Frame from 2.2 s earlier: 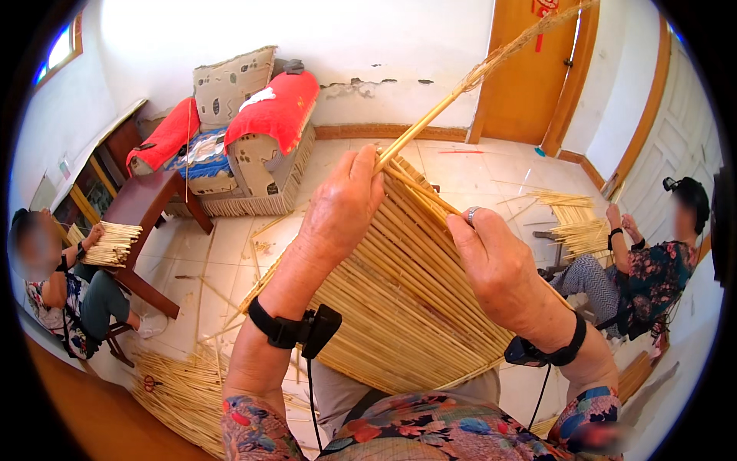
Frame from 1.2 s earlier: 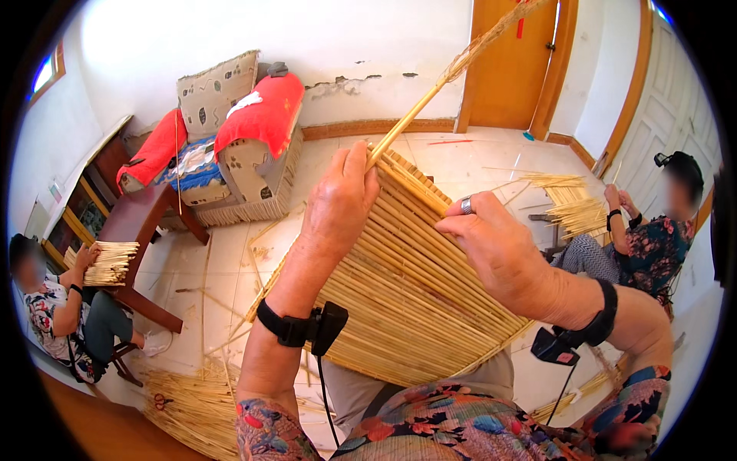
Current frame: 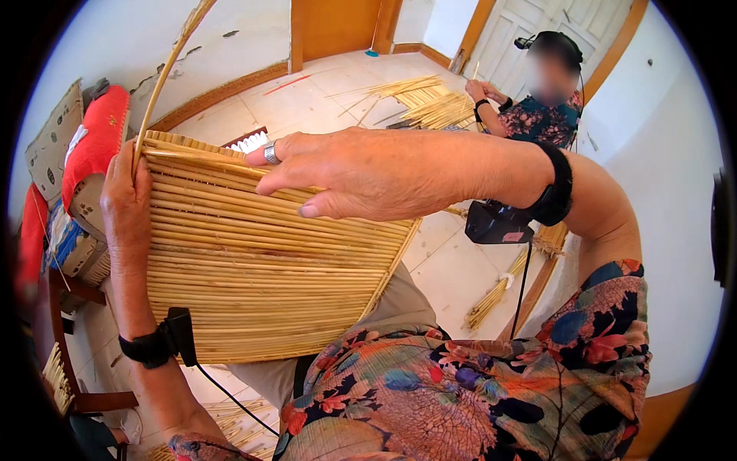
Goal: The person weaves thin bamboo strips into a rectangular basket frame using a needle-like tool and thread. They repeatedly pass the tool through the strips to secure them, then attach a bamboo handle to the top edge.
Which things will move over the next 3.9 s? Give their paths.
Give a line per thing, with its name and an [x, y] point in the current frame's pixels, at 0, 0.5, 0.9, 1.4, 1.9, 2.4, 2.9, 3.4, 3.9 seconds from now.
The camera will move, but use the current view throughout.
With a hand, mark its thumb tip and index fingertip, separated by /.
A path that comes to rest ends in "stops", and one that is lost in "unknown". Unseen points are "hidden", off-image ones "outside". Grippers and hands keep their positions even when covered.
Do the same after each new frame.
woven bamboo basket tray: [259, 256] [256, 270] [224, 274] [224, 268] [218, 266] [216, 268] [212, 262] stops
left hand: [138, 162]/[136, 142] [143, 167]/[139, 146] [161, 171]/[149, 156] [159, 176]/[143, 151] [160, 174]/[142, 160] [148, 182]/[134, 173] [146, 190]/[126, 173] [140, 191]/[116, 168] [125, 194]/[108, 178]
right hand: [309, 219]/[271, 194] [288, 234]/[287, 203] [272, 216]/[263, 205] [261, 219]/[252, 211] [252, 222]/[223, 195] [224, 184]/[205, 173] [178, 190]/[151, 165] [174, 200]/[151, 157] [169, 201]/[145, 163]

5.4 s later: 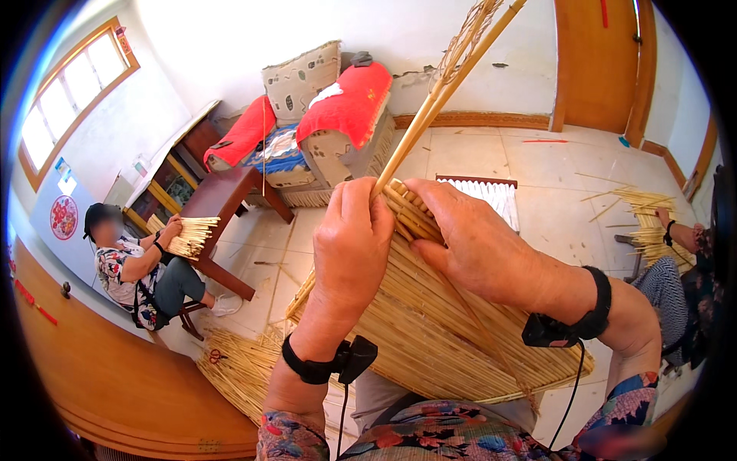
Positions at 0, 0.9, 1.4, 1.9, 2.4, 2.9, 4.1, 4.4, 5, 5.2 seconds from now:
left hand: [377, 197]/[373, 181] [384, 202]/[375, 184] [395, 195]/[389, 179] [398, 187]/[394, 172] [396, 189]/[392, 173] [398, 190]/[394, 174] [422, 174]/[412, 160] [423, 171]/[414, 163] [410, 189]/[412, 160] [404, 195]/[401, 159]
right hand: [419, 240]/[416, 192] [425, 239]/[416, 189] [442, 218]/[434, 168] [463, 112]/[446, 115] [460, 108]/[447, 120] [474, 118]/[458, 127] [487, 205]/[476, 190] [477, 243]/[482, 207] [511, 235]/[496, 201] [503, 242]/[486, 210]

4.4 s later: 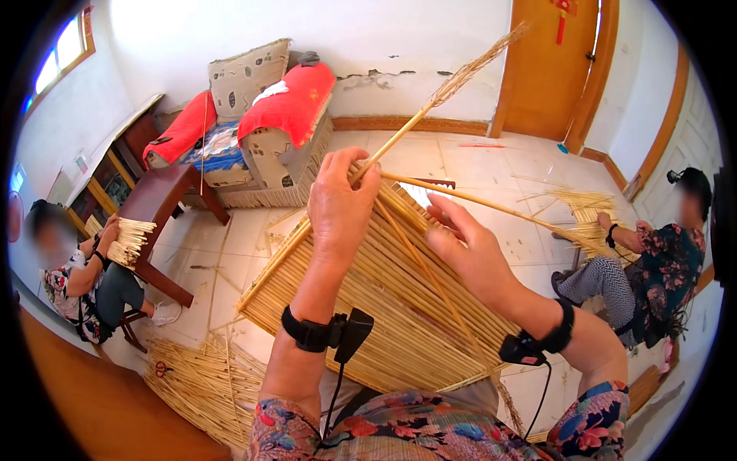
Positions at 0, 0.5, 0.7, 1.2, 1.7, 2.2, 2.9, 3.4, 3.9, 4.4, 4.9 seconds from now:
woven bamboo basket tray: [389, 294] [387, 293] [381, 294] [370, 296] [374, 294] [383, 297] [382, 295] [392, 293] stops
left hand: [371, 165]/[361, 158] [358, 183]/[360, 154] [352, 189]/[349, 153] [363, 189]/[352, 156] [352, 187]/[351, 161] [354, 188]/[357, 161] [353, 181]/[349, 160] [348, 187]/[345, 162] [343, 180]/[343, 162] [351, 177]/[346, 163] [354, 176]/[347, 168]
right hand: [427, 233]/[429, 199] [457, 225]/[442, 194] [449, 233]/[432, 202] [438, 240]/[428, 204] [429, 240]/[427, 208] [429, 243]/[427, 208] [419, 236]/[421, 205] [399, 114]/[384, 125] [390, 106]/[383, 126] [394, 110]/[387, 131] [400, 113]/[390, 132]

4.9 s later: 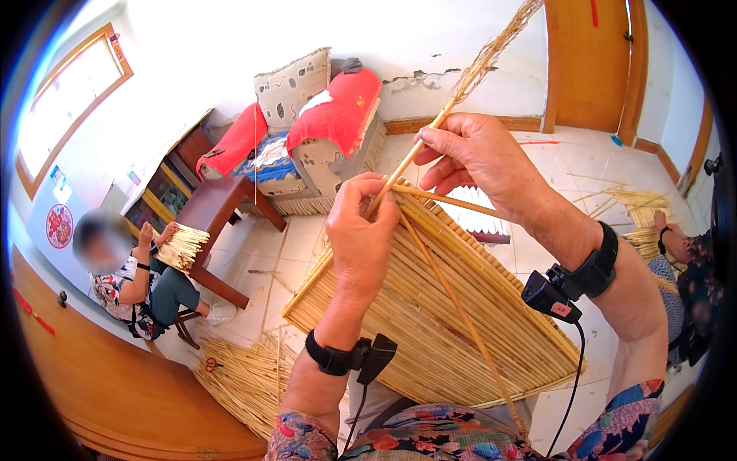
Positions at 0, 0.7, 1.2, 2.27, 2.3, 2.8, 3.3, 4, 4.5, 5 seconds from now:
woven bamboo basket tray: [428, 309] [423, 314] [420, 312] [413, 313] [411, 313] [405, 313] stops
left hand: [388, 193]/[380, 185] [393, 196]/[387, 188] [393, 194]/[389, 185] [389, 194]/[387, 179] [389, 195]/[387, 180] [386, 206]/[383, 172] [375, 207]/[379, 172] [398, 211]/[396, 183] [395, 204]/[395, 183] [402, 205]/[399, 183]
right hand: [425, 127]/[419, 147] [471, 100]/[453, 85] [483, 101]/[475, 101] [487, 271]/[490, 222] [480, 280]/[487, 229] [477, 285]/[473, 245] [462, 289]/[454, 252] [452, 276]/[447, 243] [460, 261]/[450, 232] [463, 260]/[454, 228]

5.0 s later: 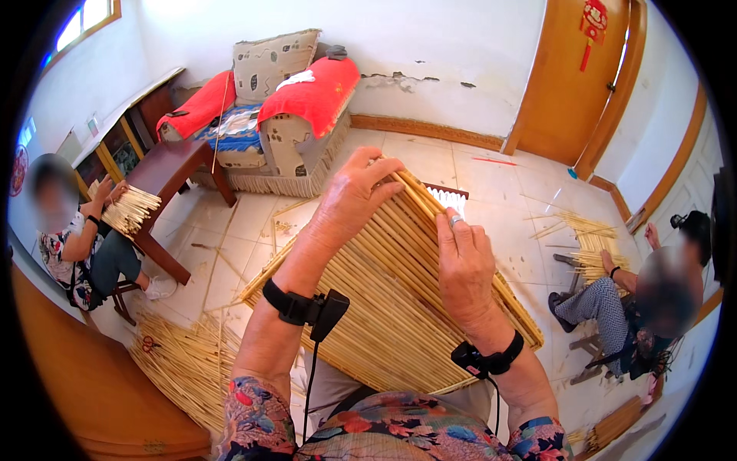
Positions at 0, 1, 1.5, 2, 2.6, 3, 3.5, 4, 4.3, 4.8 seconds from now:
left hand: [396, 187]/[397, 166] [378, 180]/[375, 160] [377, 180]/[377, 154] [381, 179]/[390, 160] [382, 186]/[380, 150] [321, 227]/[312, 208] [300, 262]/[294, 242] [301, 267]/[295, 240] stops
right hand: [447, 246]/[444, 215] [450, 240]/[440, 214] [452, 241]/[445, 209] [445, 243]/[444, 205] [447, 231]/[446, 204] [452, 230]/[453, 205] stops

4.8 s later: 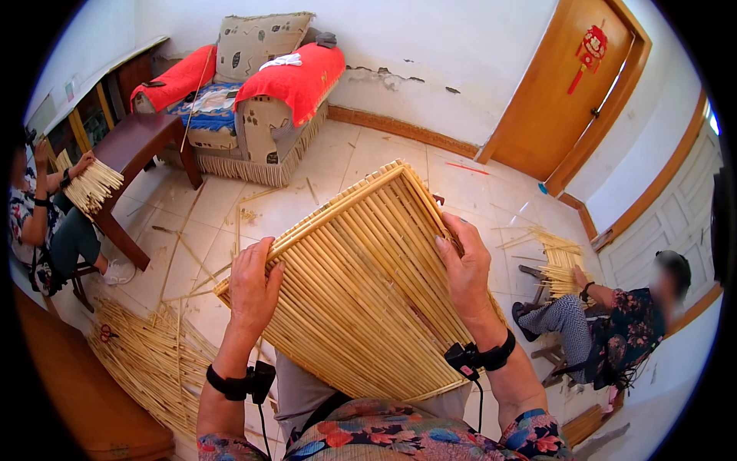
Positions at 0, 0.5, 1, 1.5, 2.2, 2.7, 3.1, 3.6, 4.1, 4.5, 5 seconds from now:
woven bamboo basket tray: [364, 290] [366, 291] [364, 292] [373, 286] [431, 286] [464, 266] [474, 126] [538, 72] [516, 84] [399, 131] [391, 104]
left hand: [276, 268]/[269, 240] [277, 266]/[269, 239] [279, 267]/[270, 240] [282, 257]/[278, 235] [325, 234]/[320, 207] [371, 230]/[386, 180] [313, 279]/[323, 258] [336, 316]/[350, 298] [521, 420]/[555, 423] [486, 398]/[509, 395] [373, 300]/[382, 270]
right hand: [442, 241]/[447, 215] [441, 242]/[447, 216] [442, 243]/[449, 217] [459, 252]/[478, 205] [528, 207]/[537, 134] [545, 181]/[535, 140] [625, 85]/[620, 56] [639, 102]/[647, 101] [616, 91]/[627, 76] [534, 122]/[538, 94] [549, 126]/[553, 113]

